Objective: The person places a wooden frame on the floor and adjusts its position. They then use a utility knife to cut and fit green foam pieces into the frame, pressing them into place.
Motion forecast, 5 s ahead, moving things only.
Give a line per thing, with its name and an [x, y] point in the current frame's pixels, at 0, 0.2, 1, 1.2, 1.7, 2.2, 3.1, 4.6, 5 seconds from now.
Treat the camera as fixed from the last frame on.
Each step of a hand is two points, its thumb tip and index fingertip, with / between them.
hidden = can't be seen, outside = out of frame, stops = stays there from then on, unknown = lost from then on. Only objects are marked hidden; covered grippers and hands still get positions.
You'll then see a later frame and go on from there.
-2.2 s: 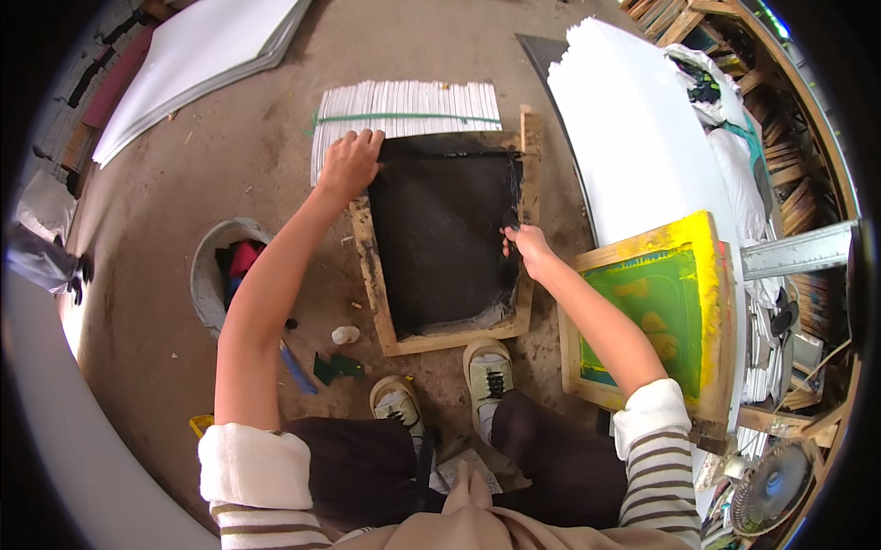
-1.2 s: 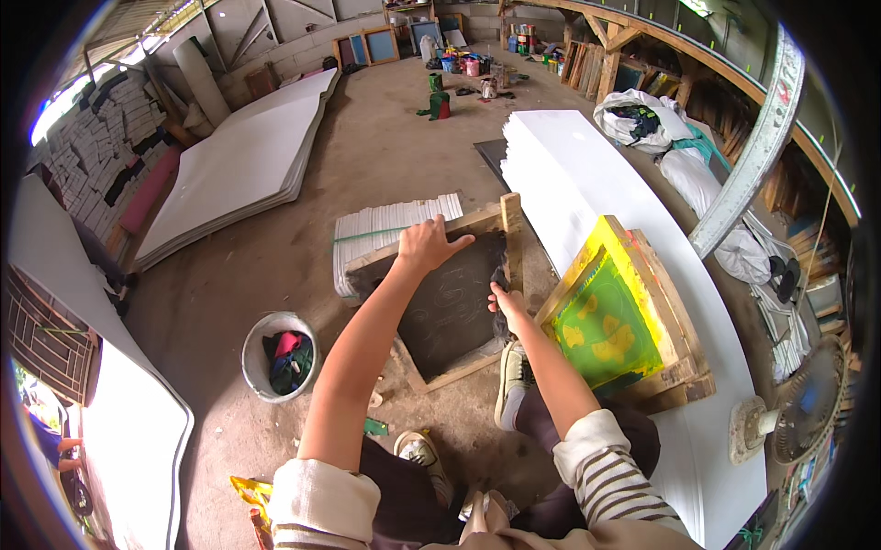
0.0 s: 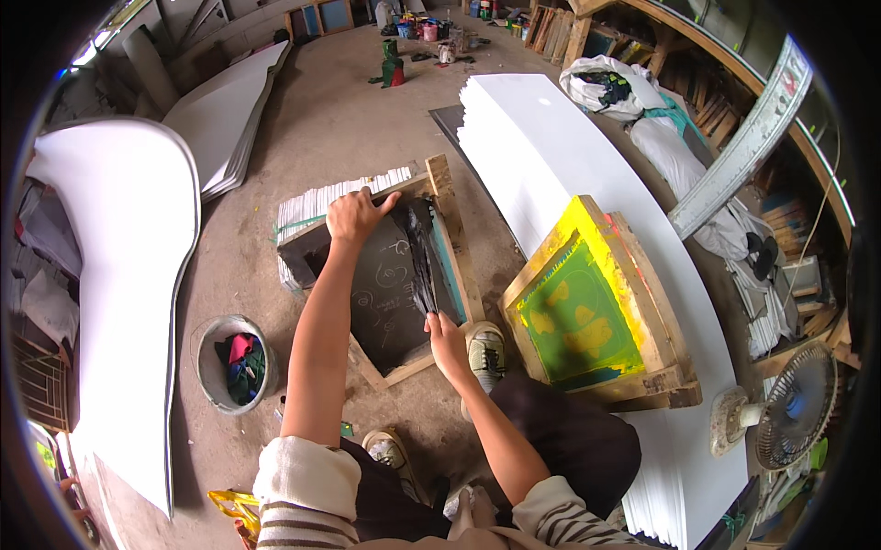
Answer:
wooden frame with black screen: [395, 285] [398, 285] [398, 295] [393, 295] [398, 296] [389, 294] [390, 296] [393, 300] [392, 317]
black tape strip: [423, 275] [442, 274] [414, 282] [415, 277] [399, 261] [379, 272] [378, 242] [352, 294] [360, 292]
left hand: [399, 196]/[360, 205] [401, 197]/[364, 203] [404, 207]/[368, 216] [400, 208]/[364, 218] [402, 205]/[366, 213] [381, 227]/[357, 210] [324, 232]/[315, 236] [297, 238]/[296, 253] [283, 271]/[285, 275]
right hand: [432, 311]/[430, 326] [441, 315]/[445, 308] [410, 232]/[426, 230] [407, 225]/[410, 236] [390, 278]/[398, 285] [400, 301]/[408, 306] [369, 253]/[379, 240] [350, 321]/[355, 321] [355, 308]/[366, 280]

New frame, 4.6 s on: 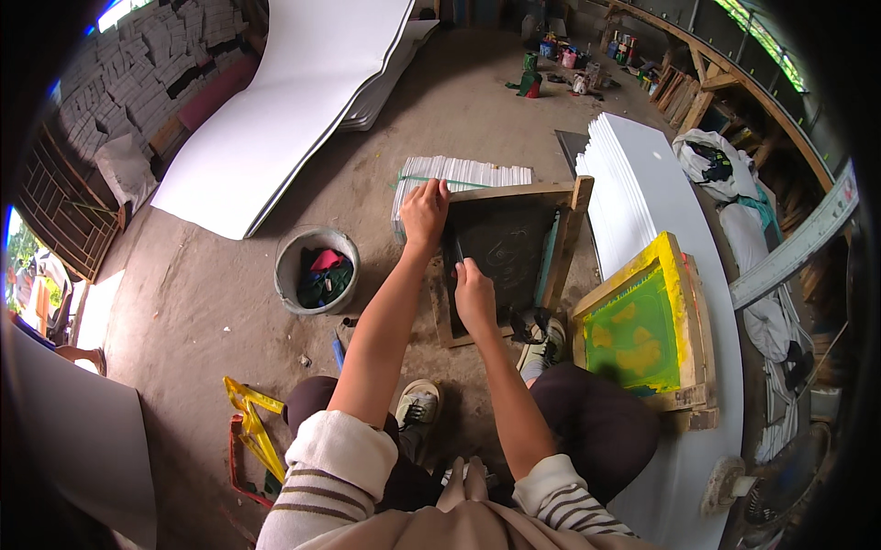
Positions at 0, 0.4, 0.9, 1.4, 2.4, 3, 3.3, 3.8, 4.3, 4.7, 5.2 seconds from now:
wooden frame with black screen: [501, 261] [497, 276] [501, 272] [490, 258] [481, 259] [492, 284] [496, 292] [477, 261] [492, 270] stops
black tape strip: [456, 253] [462, 257] [459, 236] [445, 222] [503, 289] [526, 278] [538, 273] [558, 265] stops
left hand: [443, 182]/[436, 193] [424, 200]/[421, 206] [418, 206]/[422, 208] [413, 189]/[413, 196] [410, 185]/[406, 195] [416, 214]/[404, 219] [431, 242]/[400, 232] [433, 278]/[401, 246] [447, 270]/[424, 238] [451, 274]/[425, 245] [444, 321]/[445, 278]
right hand: [460, 265]/[462, 267] [468, 256]/[481, 240] [450, 236]/[456, 244] [441, 220]/[444, 227] [492, 284]/[493, 293] [500, 255]/[508, 268] [510, 252]/[512, 250] [492, 270]/[489, 268] [498, 283]/[490, 281] [510, 260]/[505, 256] [527, 310]/[531, 303]

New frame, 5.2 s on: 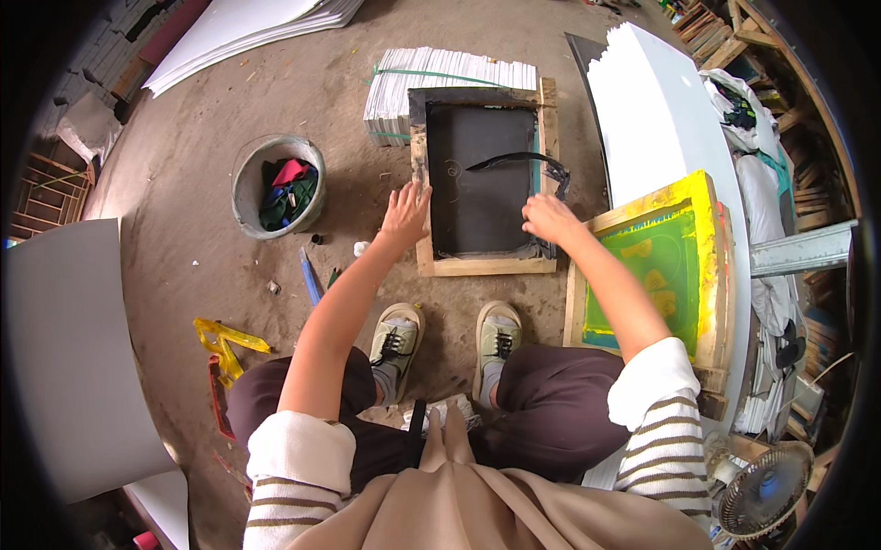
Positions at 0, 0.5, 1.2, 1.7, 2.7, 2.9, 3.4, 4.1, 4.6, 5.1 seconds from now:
black tape strip: [559, 175] [559, 175] [560, 186] [558, 194] [557, 218] [563, 219] [560, 226] [552, 247] [527, 256] [507, 263]
left hand: [426, 235]/[427, 186] [436, 269]/[428, 210] [414, 250]/[417, 219] [415, 222]/[416, 189] [414, 146]/[412, 165] [417, 144]/[414, 158] [408, 157]/[407, 165] [408, 154]/[405, 170] stops
right hand: [525, 228]/[529, 220] [521, 259]/[527, 244] [518, 249]/[517, 246] [520, 255]/[522, 252] [508, 270]/[508, 270] [507, 269]/[508, 269] [504, 273]/[503, 277] [503, 280]/[505, 286] [475, 289]/[484, 291] [507, 272]/[514, 275]

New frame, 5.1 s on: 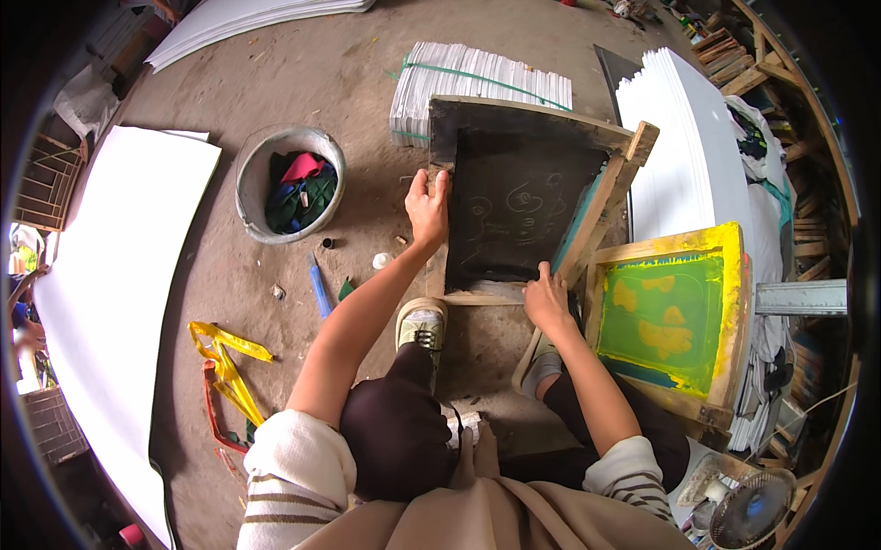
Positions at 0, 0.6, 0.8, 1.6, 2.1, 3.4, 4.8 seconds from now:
wooden frame with black screen: [520, 206] [515, 205] [517, 204] [516, 205] [512, 205] [513, 197] [500, 199]
black tape strip: [530, 283] [549, 299] [544, 299] [574, 319] [511, 342] [546, 308] [467, 338]
left hand: [443, 170]/[437, 187] [437, 169]/[430, 188] [438, 169]/[431, 189] [433, 167]/[427, 182] [429, 172]/[427, 185] [432, 159]/[430, 173] [424, 165]/[418, 181]
right hand: [529, 292]/[535, 295] [488, 282]/[490, 273] [486, 288]/[489, 289] [509, 303]/[519, 309] [503, 249]/[509, 245] [451, 249]/[456, 264] [513, 188]/[516, 178]

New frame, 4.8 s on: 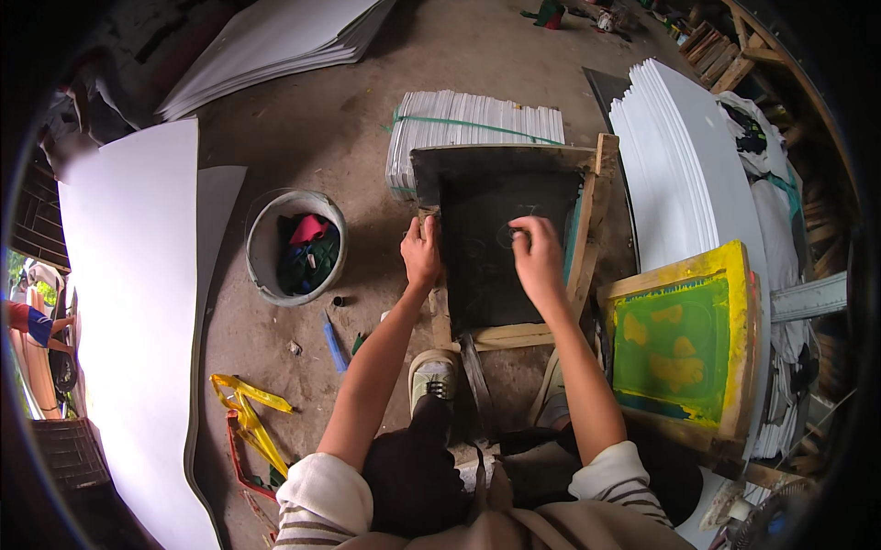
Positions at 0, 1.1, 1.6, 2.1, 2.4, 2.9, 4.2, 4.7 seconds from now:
wooden frame with black screen: [507, 245] [514, 245] [525, 238] [514, 239] [495, 227] [503, 236] [517, 249] [517, 249]
black tape strip: [478, 385] [486, 306] [509, 262] [558, 262] [539, 248] [532, 239] [622, 289] [587, 262]
left hand: [430, 217]/[427, 232] [421, 154]/[409, 158] [433, 143]/[417, 157] [443, 169]/[411, 160] [438, 196]/[407, 172] [466, 194]/[429, 165] [520, 208]/[519, 181] [522, 192]/[512, 176]
right hand: [516, 235]/[518, 224] [443, 242]/[446, 248] [479, 232]/[477, 243] [543, 264]/[537, 281] [534, 266]/[531, 276] [524, 249]/[525, 260] [648, 146]/[629, 147] [491, 267]/[538, 159]

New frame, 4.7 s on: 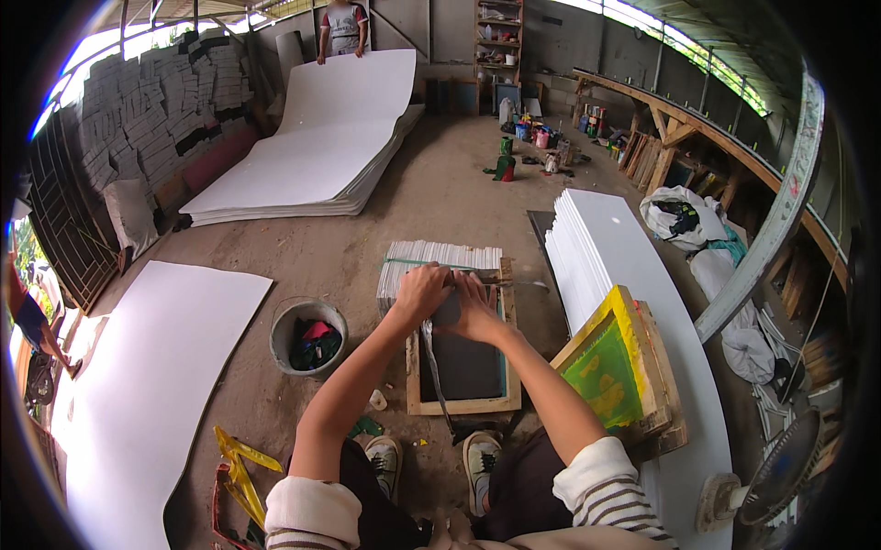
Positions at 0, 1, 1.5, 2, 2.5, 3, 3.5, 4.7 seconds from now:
black tape strip: [452, 280] [462, 282] [540, 255] [531, 249] [467, 271] [274, 349] [268, 411] [285, 437]
left hand: [449, 287]/[443, 279] [443, 257]/[438, 258] [443, 291]/[440, 316] [452, 276]/[461, 289] [408, 237]/[424, 252] [285, 379]/[243, 350] [286, 445]/[258, 423] [422, 366]/[409, 338]
right hand: [435, 334]/[459, 270] [465, 298]/[466, 261] [549, 223]/[559, 214] [579, 211]/[587, 209] [515, 223]/[514, 229] [281, 312]/[273, 316] [314, 408]/[314, 400] [520, 348]/[528, 329]

